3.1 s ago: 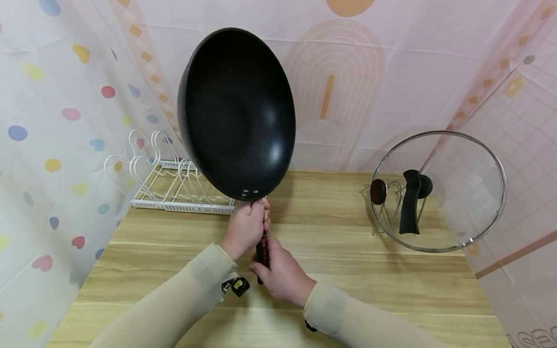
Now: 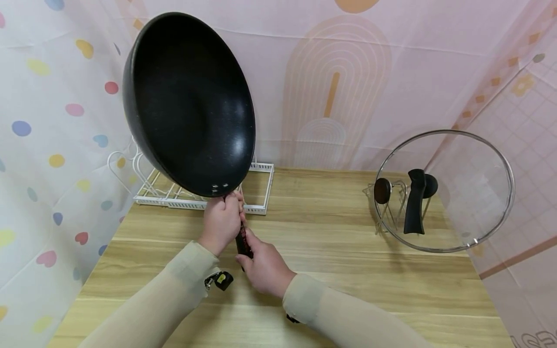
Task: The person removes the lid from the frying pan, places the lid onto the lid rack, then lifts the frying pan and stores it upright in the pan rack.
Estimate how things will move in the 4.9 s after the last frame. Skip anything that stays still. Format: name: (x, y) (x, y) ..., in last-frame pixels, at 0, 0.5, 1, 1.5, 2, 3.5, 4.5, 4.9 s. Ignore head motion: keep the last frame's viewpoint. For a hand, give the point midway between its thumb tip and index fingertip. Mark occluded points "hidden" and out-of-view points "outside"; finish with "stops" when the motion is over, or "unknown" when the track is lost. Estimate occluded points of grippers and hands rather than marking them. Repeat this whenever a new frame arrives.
black frying pan: (190, 107) (184, 108) (181, 109) (180, 110) (178, 112) (189, 122) (196, 129) (199, 133)
left hand: (226, 197) (222, 196) (220, 195) (218, 196) (215, 197) (218, 204) (219, 209) (219, 211)
right hand: (224, 238) (220, 241) (219, 240) (217, 240) (216, 237) (216, 244) (215, 250) (214, 254)

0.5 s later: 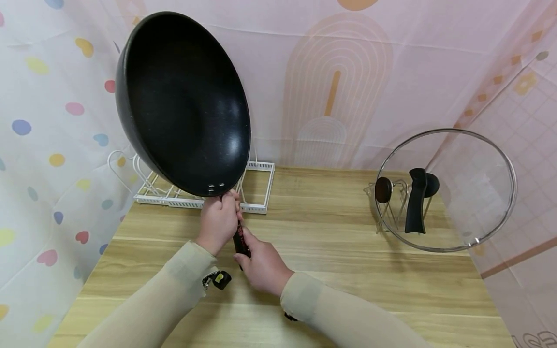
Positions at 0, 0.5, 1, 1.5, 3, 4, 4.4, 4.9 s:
black frying pan: (184, 107) (181, 107) (180, 109) (178, 111) (189, 121) (196, 128) (199, 132) (202, 134)
left hand: (223, 195) (220, 195) (218, 196) (216, 197) (218, 203) (219, 208) stops
right hand: (221, 240) (220, 239) (218, 239) (216, 236) (216, 243) (216, 249) (215, 253) (216, 254)

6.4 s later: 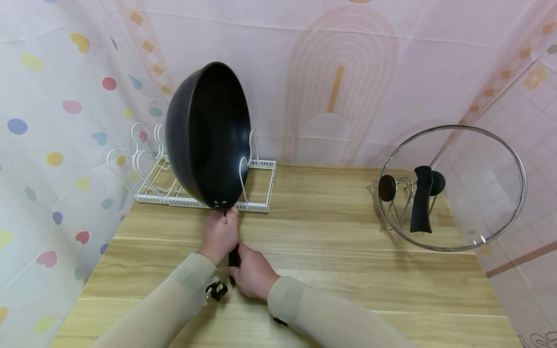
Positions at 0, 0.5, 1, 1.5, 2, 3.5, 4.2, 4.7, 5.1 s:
black frying pan: (209, 138) (210, 140) (212, 143) (214, 145) (215, 146) (221, 152) stops
right hand: (218, 257) (218, 259) (218, 260) (217, 262) (217, 264) stops

